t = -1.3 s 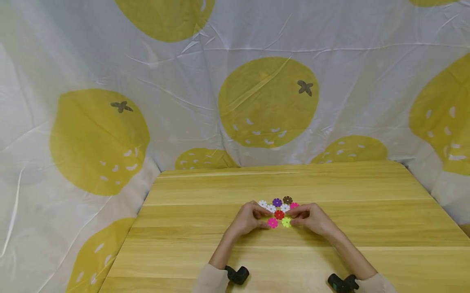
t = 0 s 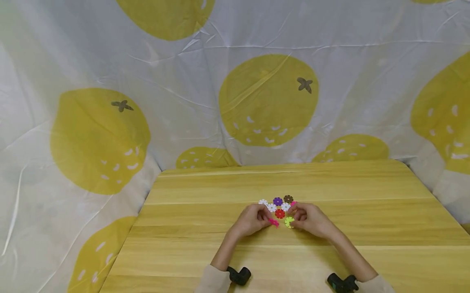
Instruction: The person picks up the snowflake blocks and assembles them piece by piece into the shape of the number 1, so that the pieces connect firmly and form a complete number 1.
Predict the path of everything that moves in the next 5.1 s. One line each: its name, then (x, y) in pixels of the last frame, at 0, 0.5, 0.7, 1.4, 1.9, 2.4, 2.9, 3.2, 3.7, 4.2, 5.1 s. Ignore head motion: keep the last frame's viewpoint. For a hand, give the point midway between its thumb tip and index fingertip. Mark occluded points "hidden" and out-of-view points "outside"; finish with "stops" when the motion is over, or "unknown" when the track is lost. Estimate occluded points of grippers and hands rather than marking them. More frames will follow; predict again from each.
pink snowflake block: (274, 222) (276, 219) (275, 217) (274, 211) (275, 210) (274, 211) (273, 212) (270, 210) (266, 208) (255, 208) (257, 208)
yellow snowflake block: (289, 221) (285, 218) (284, 215) (283, 210) (281, 209) (281, 210) (280, 211) (278, 210) (275, 209) (263, 207) (265, 209)
left hand: (267, 223) (269, 219) (270, 217) (270, 211) (271, 209) (270, 209) (269, 210) (266, 209) (270, 208) (261, 208) (262, 210)
right hand: (284, 222) (281, 218) (280, 217) (280, 210) (279, 209) (278, 210) (276, 212) (275, 210) (275, 210) (290, 203) (293, 213)

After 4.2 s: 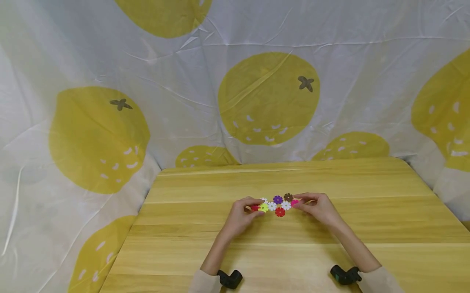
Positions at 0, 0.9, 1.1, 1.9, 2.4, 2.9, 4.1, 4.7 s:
yellow snowflake block: (263, 208) (265, 209) (267, 211) (271, 211) (271, 211) (272, 212) (272, 212) (268, 207)
pink snowflake block: (295, 203) (297, 211) (296, 211) (282, 211) (280, 210) (280, 210) (279, 210) (276, 207)
right hand: (290, 203) (292, 214) (291, 212) (276, 210) stops

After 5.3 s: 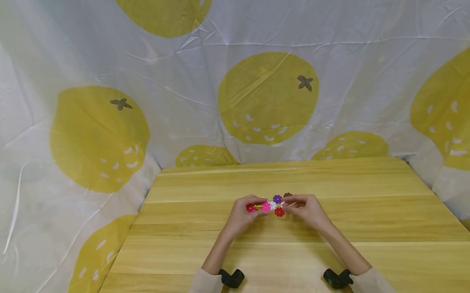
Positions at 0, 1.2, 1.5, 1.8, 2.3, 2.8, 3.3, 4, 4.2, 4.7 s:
right hand: (279, 205) (277, 215) (280, 210) (280, 207) (276, 208) stops

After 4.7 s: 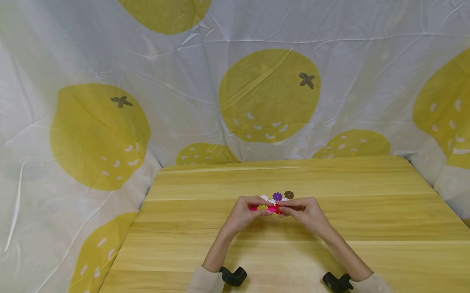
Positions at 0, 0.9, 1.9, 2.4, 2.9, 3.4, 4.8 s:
pink snowflake block: (254, 208) (252, 209) (251, 209) (245, 205) (242, 205) (244, 207) (249, 210)
yellow snowflake block: (262, 208) (260, 207) (257, 207) (249, 205) (247, 206) (249, 207) (253, 211)
pink snowflake block: (271, 209) (268, 207) (266, 206) (257, 204) (254, 205) (255, 207) (260, 210)
red snowflake block: (278, 209) (276, 207) (274, 206) (264, 203) (262, 204) (262, 205) (268, 210)
left hand: (269, 210) (266, 209) (269, 207) (262, 204) (259, 205) (260, 206) (265, 211)
right hand: (275, 208) (276, 206) (273, 204) (280, 201) (284, 204) stops

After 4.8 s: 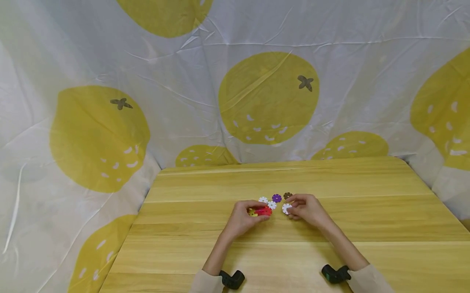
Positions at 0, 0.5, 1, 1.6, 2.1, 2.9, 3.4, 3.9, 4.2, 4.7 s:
white snowflake block: (286, 208) (281, 208) (278, 209) (276, 209) (277, 209) (276, 210) (276, 211) (276, 212) (276, 213) (273, 207)
right hand: (281, 207) (277, 207) (275, 208) (274, 208) (274, 208) (273, 209) (273, 210) (274, 209) (273, 208) (272, 205)

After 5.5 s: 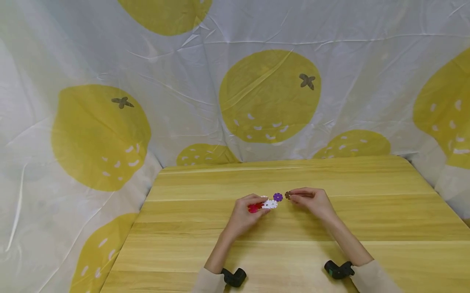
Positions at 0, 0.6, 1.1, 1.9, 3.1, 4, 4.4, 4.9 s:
brown snowflake block: (289, 195) (289, 195) (289, 195) (288, 205) (274, 209) stops
right hand: (287, 195) (289, 196) (286, 197) (283, 204) (271, 209) stops

